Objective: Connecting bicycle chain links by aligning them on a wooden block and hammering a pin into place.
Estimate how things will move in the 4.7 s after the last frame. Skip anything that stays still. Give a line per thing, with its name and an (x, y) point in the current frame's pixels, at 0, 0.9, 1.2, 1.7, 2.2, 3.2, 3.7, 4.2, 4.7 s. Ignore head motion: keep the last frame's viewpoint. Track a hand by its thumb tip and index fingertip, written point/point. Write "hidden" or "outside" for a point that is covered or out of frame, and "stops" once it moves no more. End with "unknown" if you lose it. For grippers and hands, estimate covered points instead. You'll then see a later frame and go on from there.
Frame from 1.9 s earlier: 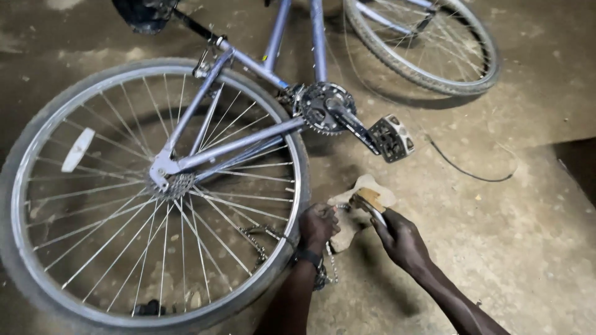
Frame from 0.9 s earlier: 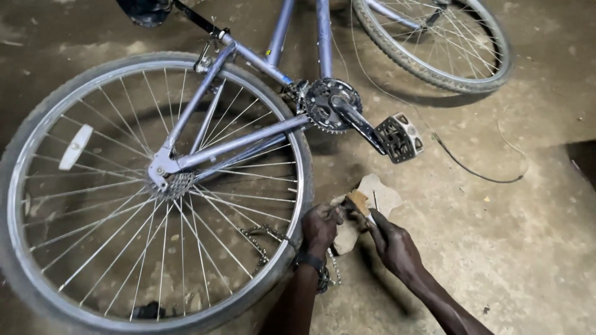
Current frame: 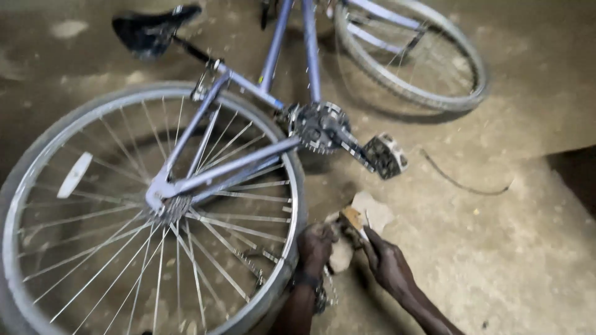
claw hammer with metal handle: (360, 231) (358, 235) (371, 224) (377, 227) (384, 240) (381, 299) stops
steel nail: (367, 217) (367, 217) hidden hidden hidden (372, 223) (353, 214) (354, 211) (353, 208)
left hand: (328, 236)/(333, 233) (328, 238)/(333, 236) (329, 228)/(332, 233) (332, 236)/(333, 232) (331, 228)/(333, 231) (330, 227)/(331, 230) (329, 225)/(331, 225) (328, 223)/(329, 221) (342, 218)/(346, 205)
right hand: (366, 246)/(366, 231) (360, 249)/(363, 233) (372, 241)/(376, 222) (375, 242)/(377, 221) (385, 257)/(385, 240) (372, 240)/(375, 228) (351, 214)/(348, 210) (349, 215)/(348, 213) (344, 214)/(345, 213)

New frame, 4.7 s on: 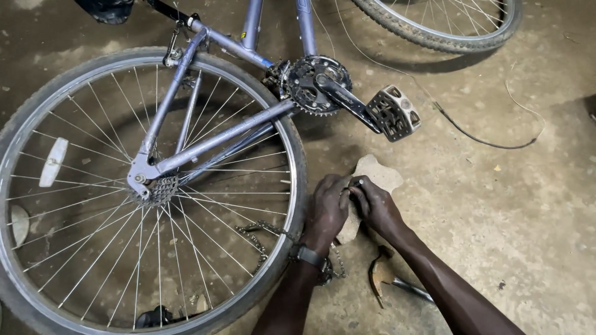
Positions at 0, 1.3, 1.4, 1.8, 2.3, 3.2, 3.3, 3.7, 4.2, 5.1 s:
claw hammer with metal handle: (397, 282) (397, 282) (397, 282) (397, 282) (397, 282) (397, 282) (397, 282) (402, 286) (395, 204) (389, 190)
steel nail: (358, 183) (342, 178) (341, 178) (340, 179) (340, 181) (345, 181) (346, 180) hidden hidden hidden
left hand: (348, 193)/(351, 178) (343, 190)/(344, 186) (344, 189)/(345, 186) (344, 190)/(343, 187) (342, 189)/(343, 183) (342, 193)/(343, 184) (342, 193)/(343, 185) (341, 197)/(346, 183) (338, 195)/(349, 178) (340, 195)/(350, 187)
right hand: (350, 189)/(350, 188) (348, 199)/(348, 196) (349, 199)/(348, 197) (348, 199)/(349, 196) (348, 199)/(348, 196) (380, 251)/(380, 242) (390, 270)/(390, 260) (397, 291)/(398, 278) (395, 213)/(394, 198) (394, 199)/(392, 192)

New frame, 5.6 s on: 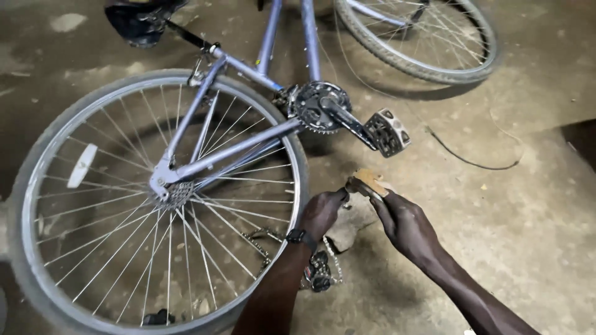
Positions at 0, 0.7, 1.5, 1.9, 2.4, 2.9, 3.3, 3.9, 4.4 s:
claw hammer with metal handle: (374, 190) (370, 193) (407, 237) (413, 238) (421, 240) stops
bicycle chain: (331, 249) (331, 251) (329, 251) (329, 250) (333, 248) (344, 233) (353, 236) (376, 230) (385, 222)
steel nail: hidden hidden (333, 191) (325, 193) (321, 198) (336, 200) (351, 197) (349, 209) (349, 209)
left hand: (338, 203)/(346, 197) (347, 205)/(348, 202) (331, 205)/(337, 192) (330, 202)/(330, 199) (330, 204)/(329, 205) (341, 213)/(336, 213) (355, 215)/(349, 215) (370, 232)/(378, 234) (382, 234)/(387, 223)
right hand: (374, 203)/(372, 203) (375, 207)/(375, 205) (406, 247)/(412, 236) (378, 228)/(375, 214) (347, 214)/(348, 208) (362, 223)/(361, 216) (373, 229)/(373, 222) (388, 227)/(379, 230) (404, 215)/(385, 213)

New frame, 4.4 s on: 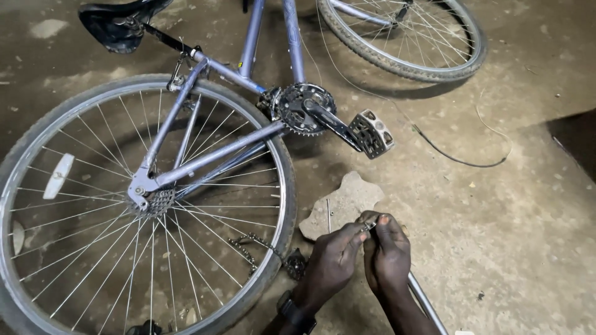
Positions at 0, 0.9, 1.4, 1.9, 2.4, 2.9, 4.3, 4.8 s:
bicycle chain: (367, 227) (262, 243) (269, 244) (264, 245) stops
short chain link piece: hidden (435, 229) (371, 232) (353, 206) stops
left hand: (362, 239)/(368, 228) (362, 267)/(366, 260) (348, 266)/(363, 251) (352, 268)/(366, 253) (356, 258)/(364, 249) (349, 231)/(362, 228) (366, 216)/(372, 214) (335, 199)/(340, 199)
right hand: (386, 219)/(368, 217) (450, 212)/(431, 236) (385, 218)/(369, 222) (358, 210)/(357, 207) (354, 214)/(354, 207) (370, 211)/(362, 206) (373, 210)/(369, 212) unknown

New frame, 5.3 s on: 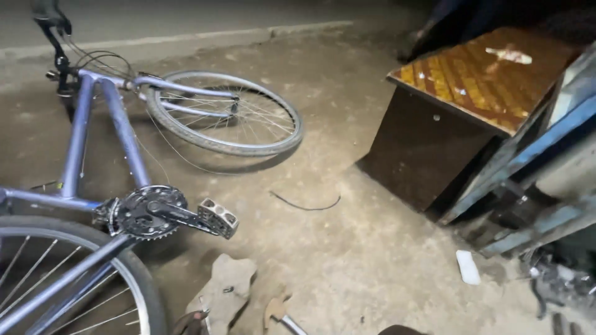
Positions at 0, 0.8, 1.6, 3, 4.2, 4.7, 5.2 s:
bicycle chain: (201, 316) outside (174, 331) outside (135, 321) (113, 325) (135, 323)
left hand: (207, 301)/(217, 299) (198, 318)/(200, 312) (158, 312)/(165, 294) (151, 325)/(157, 304) outside (116, 332)/(144, 326) (27, 294)/(39, 280)
right hand: outside (202, 300)/(196, 304) (161, 282)/(165, 281) (158, 305)/(149, 295) (106, 257)/(104, 245) (143, 235)/(136, 239) (131, 307)/(127, 299)

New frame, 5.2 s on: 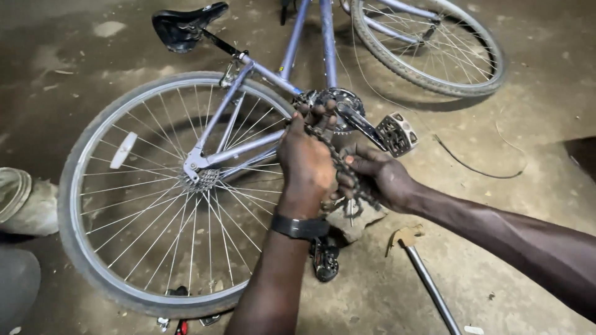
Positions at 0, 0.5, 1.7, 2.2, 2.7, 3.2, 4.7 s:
bicycle chain: (343, 167) (367, 143) (344, 188) (334, 199) (337, 198) (326, 196) (345, 210)
black rear derailleur: (325, 260) (325, 260) (325, 260) (325, 260) (329, 265) (387, 237) (407, 218)
left hand: (294, 114)/(304, 107) (291, 152)/(316, 146) (341, 173)/(329, 184) (334, 180)/(329, 184) (331, 183)/(333, 180) (325, 183)/(323, 185) (358, 211)/(343, 199)
right hand: (344, 156)/(336, 151) (362, 86)/(355, 82) (333, 167)/(330, 164) (341, 259)/(344, 258) (322, 273)/(317, 253) (377, 260)/(390, 234) (360, 208)/(360, 198)

